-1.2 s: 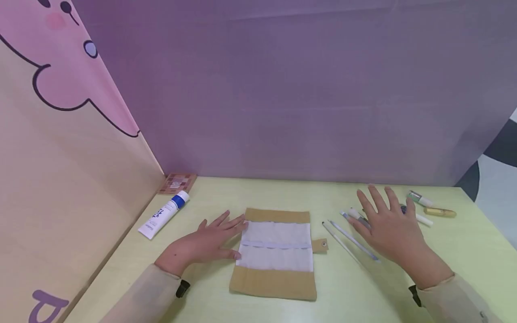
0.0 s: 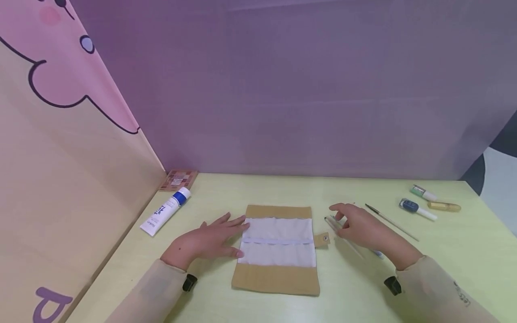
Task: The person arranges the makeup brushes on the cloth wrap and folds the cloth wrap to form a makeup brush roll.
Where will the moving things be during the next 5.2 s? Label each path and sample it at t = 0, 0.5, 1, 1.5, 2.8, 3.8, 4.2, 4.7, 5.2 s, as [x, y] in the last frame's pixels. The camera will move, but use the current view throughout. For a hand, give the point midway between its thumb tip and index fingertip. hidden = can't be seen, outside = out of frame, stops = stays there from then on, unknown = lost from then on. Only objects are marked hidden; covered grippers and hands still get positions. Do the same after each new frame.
thin white makeup brush with small dark tip: [345, 240] [345, 240] [346, 241] [349, 244] [346, 243] [342, 239] [324, 224] [292, 219] [266, 211]
right hand: [323, 219] [329, 226] [331, 230] [334, 238] [330, 234] [327, 223] [313, 210] [283, 203] [261, 196]

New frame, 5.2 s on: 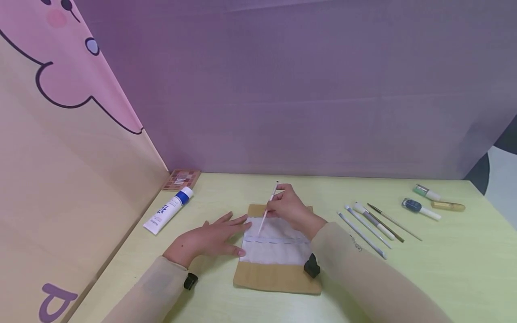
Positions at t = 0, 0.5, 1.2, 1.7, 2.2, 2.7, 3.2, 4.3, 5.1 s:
thin white makeup brush with small dark tip: [267, 210] [257, 214] [252, 226] [251, 234] [250, 237] [250, 241] stops
right hand: [263, 196] [251, 202] [245, 206] [244, 214] [244, 213] [246, 219] [264, 205] [341, 210] [340, 222]

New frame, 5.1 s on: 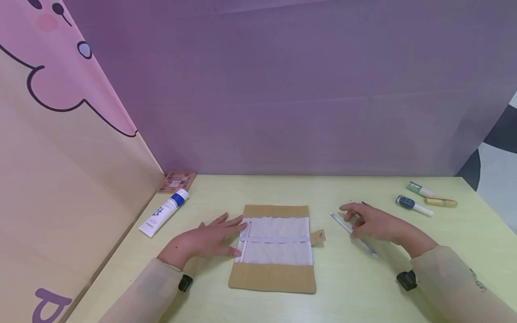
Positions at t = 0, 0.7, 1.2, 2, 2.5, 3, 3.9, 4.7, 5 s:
light blue double-ended makeup brush: [354, 234] [355, 234] [354, 234] [354, 232] [346, 224] [327, 218] [285, 211] [263, 210] [261, 215]
right hand: [335, 221] [335, 224] [334, 223] [331, 220] [325, 211] [310, 202] [278, 192] [258, 194] [255, 198]

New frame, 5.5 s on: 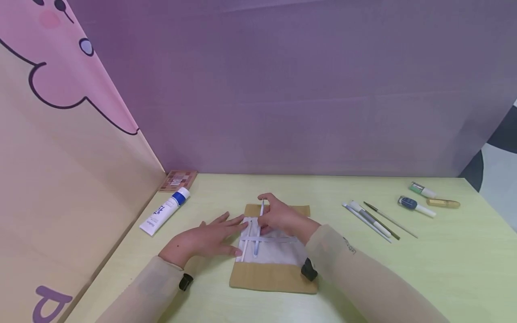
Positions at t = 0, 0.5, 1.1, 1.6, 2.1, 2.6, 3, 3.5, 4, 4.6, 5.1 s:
light blue double-ended makeup brush: [259, 228] [259, 236] [259, 241] stops
right hand: [249, 209] [249, 219] [251, 226] [260, 215] [289, 196] [324, 193] [344, 199] [345, 208] [344, 213] [339, 213] [336, 214]

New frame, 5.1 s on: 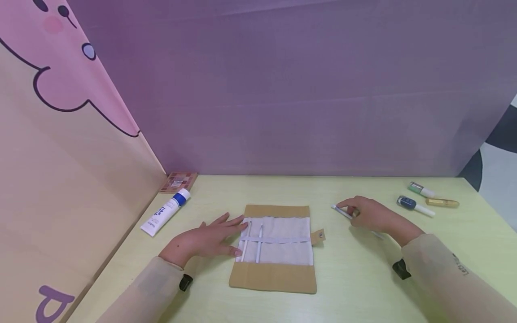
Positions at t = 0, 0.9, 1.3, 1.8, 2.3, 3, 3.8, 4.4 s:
pale blue slim makeup brush: [357, 223] [348, 219] [339, 210] [313, 203] [284, 207] [275, 212] [273, 228] [271, 236]
right hand: [335, 214] [328, 209] [322, 194] [302, 185] [275, 191] [265, 196] [264, 211] [262, 219]

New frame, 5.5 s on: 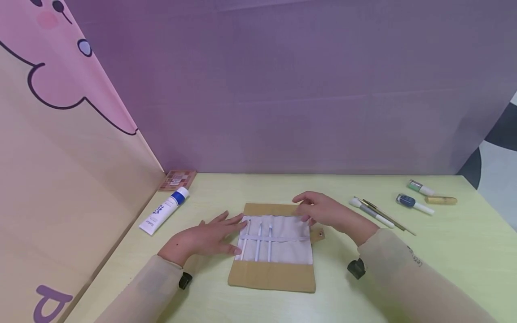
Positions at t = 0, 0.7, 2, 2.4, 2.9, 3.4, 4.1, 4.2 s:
thick white and gray makeup brush: [372, 213] hidden [369, 214] [367, 215] [363, 214] [361, 214] [348, 212] [343, 211]
right hand: [287, 205] [336, 193] [354, 207] [351, 209] [347, 208] [345, 206] [333, 203] [330, 201]

